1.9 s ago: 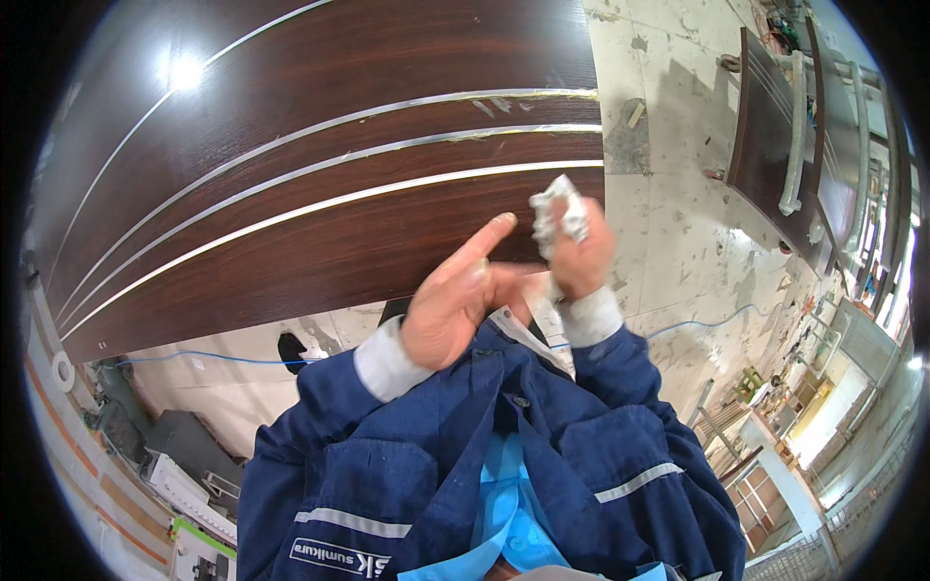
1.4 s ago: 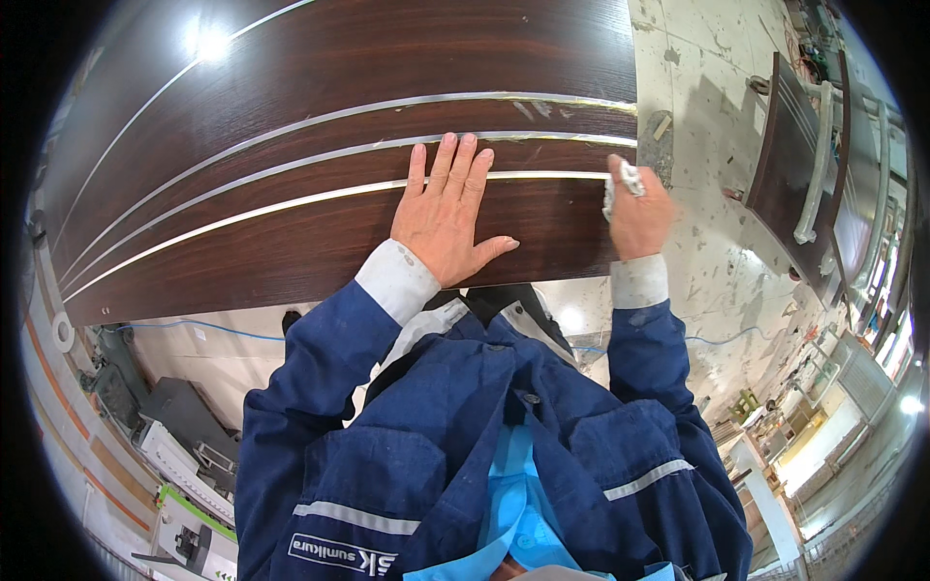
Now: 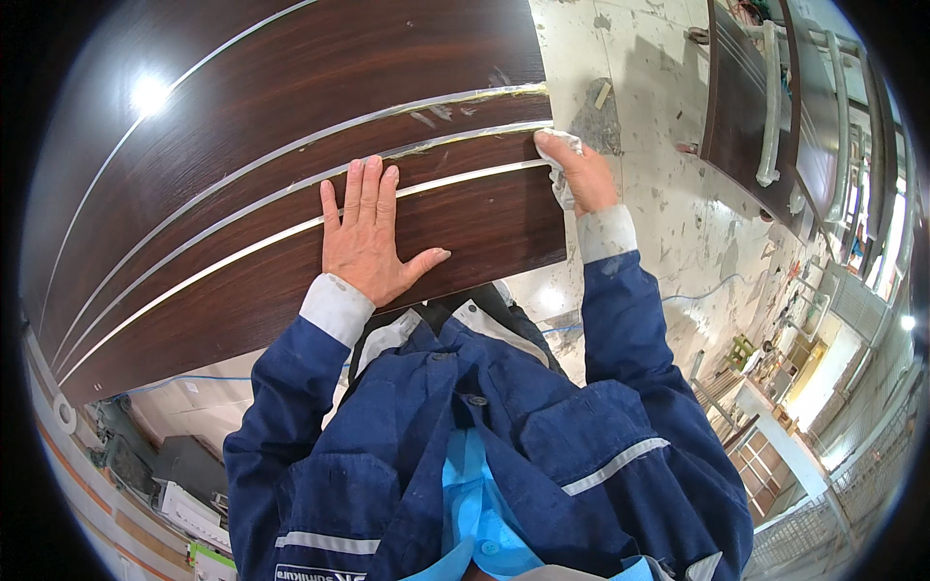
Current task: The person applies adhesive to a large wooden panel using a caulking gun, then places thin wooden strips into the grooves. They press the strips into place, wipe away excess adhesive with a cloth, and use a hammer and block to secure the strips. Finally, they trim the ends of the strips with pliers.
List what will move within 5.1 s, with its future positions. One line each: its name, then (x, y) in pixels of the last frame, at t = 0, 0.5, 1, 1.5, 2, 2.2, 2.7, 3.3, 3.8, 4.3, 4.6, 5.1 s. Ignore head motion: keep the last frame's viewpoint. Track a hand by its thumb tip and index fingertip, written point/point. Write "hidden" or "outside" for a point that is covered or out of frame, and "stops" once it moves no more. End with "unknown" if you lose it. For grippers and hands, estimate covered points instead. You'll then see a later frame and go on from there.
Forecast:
crumpled white cloth: (559, 163) (553, 158) (553, 158) (552, 157) (552, 159) (569, 154) (600, 192) (302, 171) (544, 174) (525, 197) (382, 244) hidden
left hand: (441, 254)/(389, 166) (439, 255)/(388, 168) (440, 256)/(389, 167) (441, 256)/(389, 169) (443, 251)/(391, 166) (450, 243)/(399, 162) (346, 225)/(271, 181) (339, 227)/(274, 177) (257, 200)/(195, 183) (247, 192)/(178, 183) (312, 266)/(246, 201) unknown
right hand: (543, 134)/(542, 142) (535, 131)/(529, 133) (535, 130)/(531, 131) (537, 128)/(530, 131) (540, 127)/(534, 134) (567, 130)/(557, 126) (617, 150)/(605, 165) (309, 189)/(294, 169) (543, 132)/(548, 150) (519, 162)/(525, 164) (372, 215)/(375, 201) (327, 238)/(291, 204)

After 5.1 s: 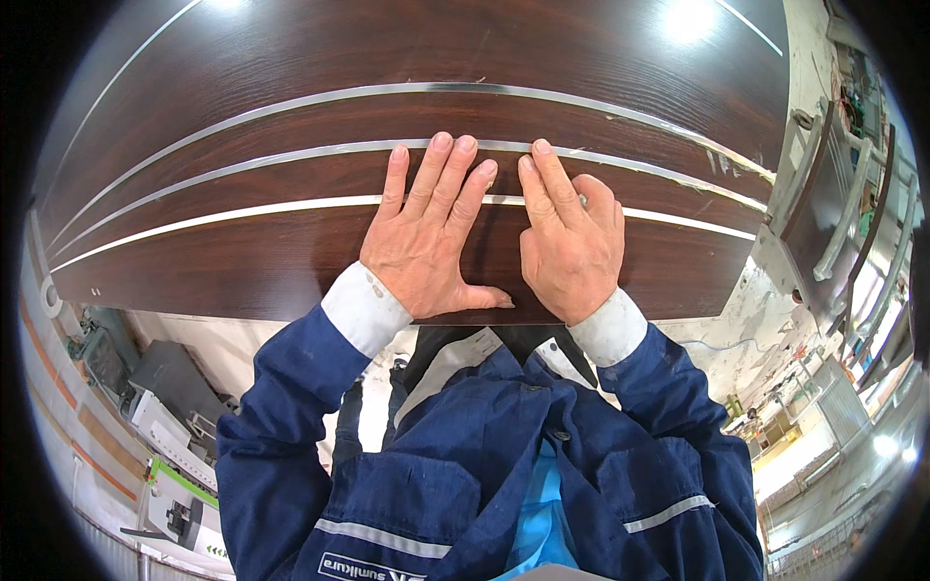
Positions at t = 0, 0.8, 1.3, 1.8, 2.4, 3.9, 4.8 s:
crumpled white cloth: hidden hidden (586, 202) (580, 214) (504, 157) (523, 140) (756, 219)
right hand: (544, 220)/(526, 164) (548, 218)/(526, 167) (556, 220)/(521, 168) (546, 200)/(553, 166) (511, 168)/(501, 140) (539, 148)/(552, 118) (762, 214)/(761, 214)

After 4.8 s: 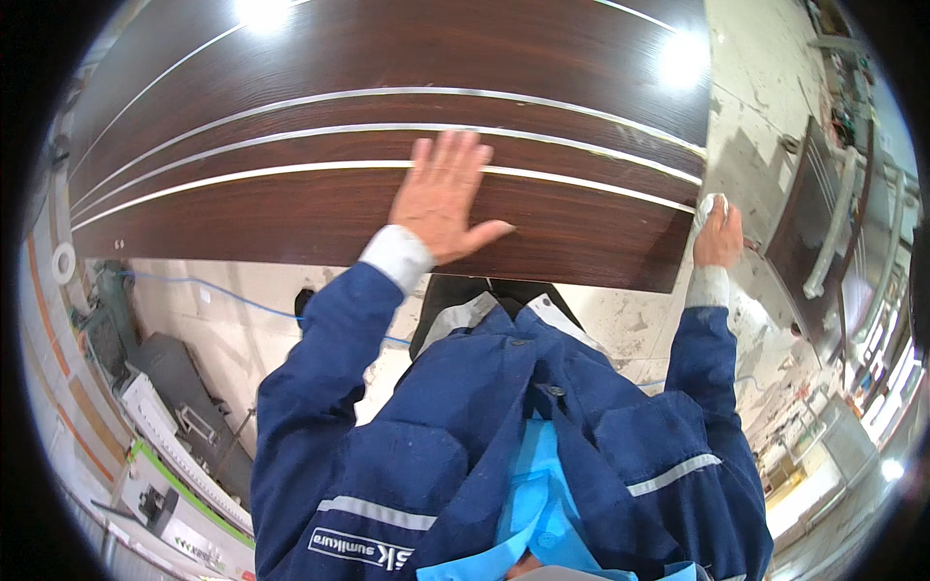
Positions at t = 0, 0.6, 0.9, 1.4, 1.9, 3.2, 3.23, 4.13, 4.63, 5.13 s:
crumpled white cloth: (709, 208) (644, 218) (641, 216) (644, 218) (643, 219) (589, 62) stops
black rubber mallet: hidden hidden hidden hidden hidden outside outside (631, 308) (704, 291) (707, 233)
flat tan wooden block: hidden hidden hidden hidden hidden outside outside (630, 182) (669, 174) (670, 173)
left hand: (503, 226)/(479, 145) (425, 175)/(363, 126) (436, 155)/(381, 108) (432, 124)/(368, 50) (449, 123)/(373, 53) (450, 103)/(389, 59) (452, 95)/(392, 53) (606, 212)/(611, 139) (641, 197)/(660, 143) (643, 196)/(662, 144)
right hand: (710, 199)/(712, 202) (645, 204)/(656, 203) (642, 203)/(653, 203) (644, 205)/(654, 205) (643, 206)/(654, 207) (664, 38)/(675, 61) (676, 75)/(684, 105) (567, 352)/(547, 356) (636, 341)/(621, 337) (646, 285)/(635, 291)

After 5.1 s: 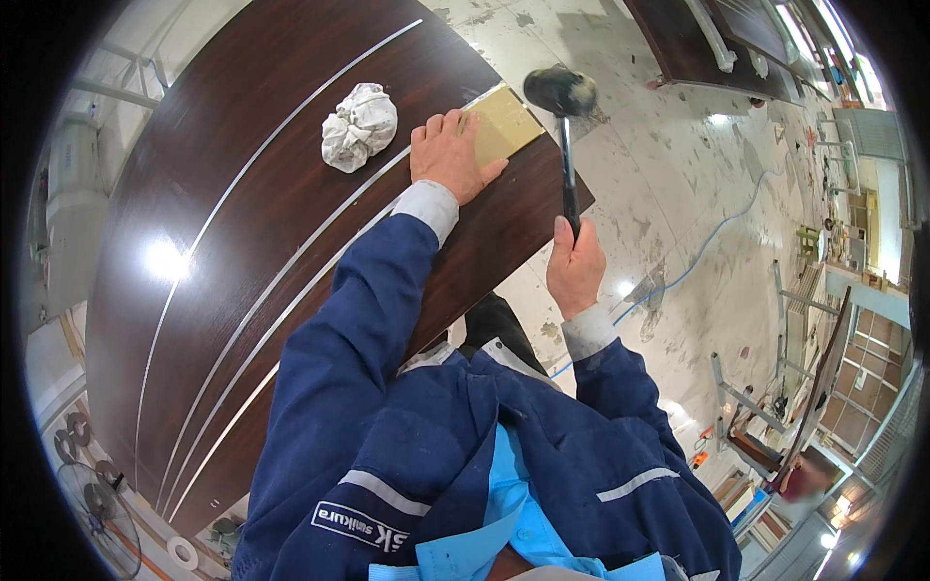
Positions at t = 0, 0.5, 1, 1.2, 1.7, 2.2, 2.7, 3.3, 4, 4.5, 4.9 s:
black rubber mallet: (564, 134) (473, 197) (383, 281) (368, 304) (267, 377) (249, 410) (227, 443) (206, 472) (190, 500) (185, 500) (185, 517)
flat tan wooden block: (497, 126) (414, 199) (328, 274) (313, 294) (260, 364) (234, 393) (209, 433) (189, 461) (183, 486) (173, 497) (167, 507)
left hand: (499, 162)/(473, 113) (423, 236)/(385, 188) (359, 294)/(310, 250) (340, 313)/(293, 271) (284, 365)/(243, 337) (253, 391)/(217, 366) (232, 429)/(198, 404) (212, 455)/(184, 431) (200, 475)/(174, 455) (191, 488)/(169, 470) (185, 499)/(165, 484)
right hand: (559, 221)/(563, 230) (506, 273)/(520, 272) (441, 328)/(457, 323) (419, 347)/(435, 337) (344, 395)/(363, 388) (310, 416)/(326, 413) (278, 454)/(292, 451) (254, 485)/(264, 485) (228, 509)/(235, 507) (220, 510)/(226, 510) (212, 524)/(217, 524)

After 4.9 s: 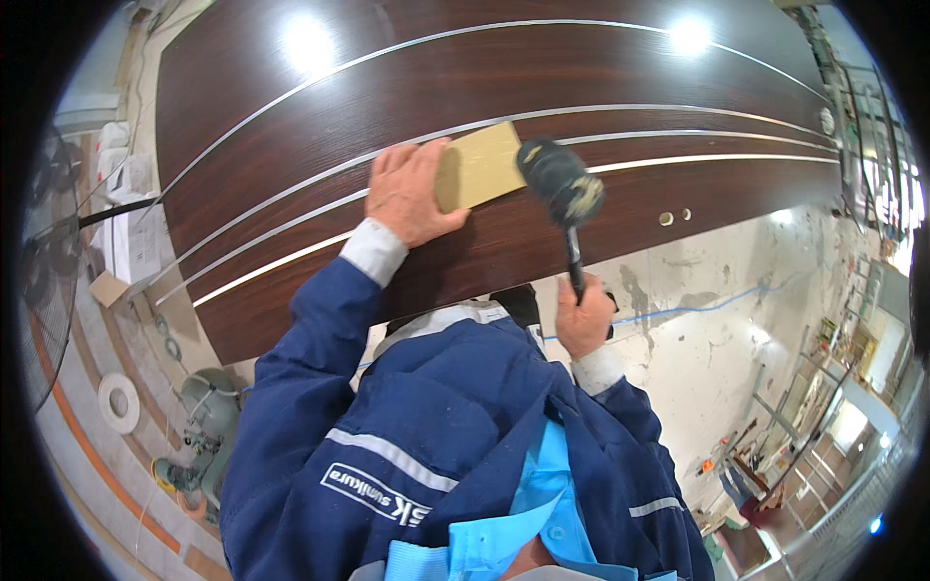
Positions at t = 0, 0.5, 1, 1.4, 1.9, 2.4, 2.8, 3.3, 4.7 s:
black rubber mallet: (568, 214) (445, 213) (332, 240) (290, 264) (243, 295) (245, 264) (307, 170) (331, 165) hidden
flat tan wooden block: (477, 167) (390, 191) (317, 216) (291, 222) (251, 246) (239, 220) (235, 114) stops
left hand: (458, 207)/(444, 138) (379, 229)/(359, 162) (316, 252)/(288, 193) (287, 260)/(258, 206) (250, 279)/(225, 234) (230, 254)/(208, 216) (264, 143)/(249, 113) (549, 188)/(526, 123) (811, 172)/(808, 143)
right hand: (555, 278)/(566, 280) (481, 285)/(496, 284) (405, 292)/(422, 291) (347, 311)/(370, 310) (307, 329)/(329, 329) (309, 297)/(331, 299) (333, 218)/(352, 202) (579, 341)/(581, 337) (773, 302)/(764, 310)

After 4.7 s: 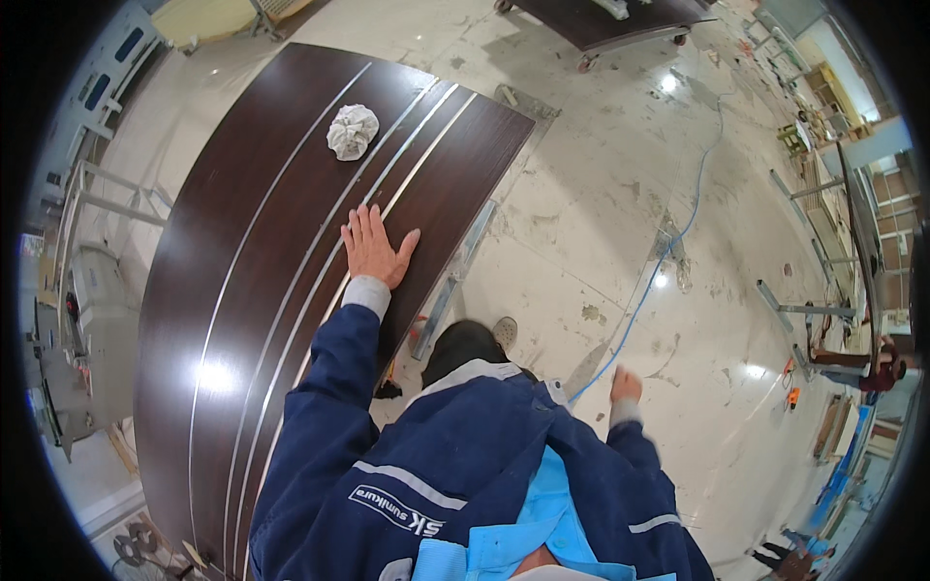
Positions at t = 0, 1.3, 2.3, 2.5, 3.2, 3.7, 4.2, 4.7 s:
orange-handled snips: hidden hidden (395, 280) (395, 280) (396, 258) (405, 264) (448, 506) outside
left hand: (415, 234)/(371, 207) (484, 144)/(440, 126) (564, 447)/(577, 440) (551, 416)/(554, 410) (518, 417)/(521, 434) (521, 397)/(520, 413) (477, 504)/(478, 491) outside
right hand: (617, 366)/(617, 379) (453, 100)/(452, 115) (465, 286)/(473, 275) (427, 337)/(437, 323) (391, 265)/(386, 254) (413, 263)/(412, 256) (441, 488)/(445, 479) outside

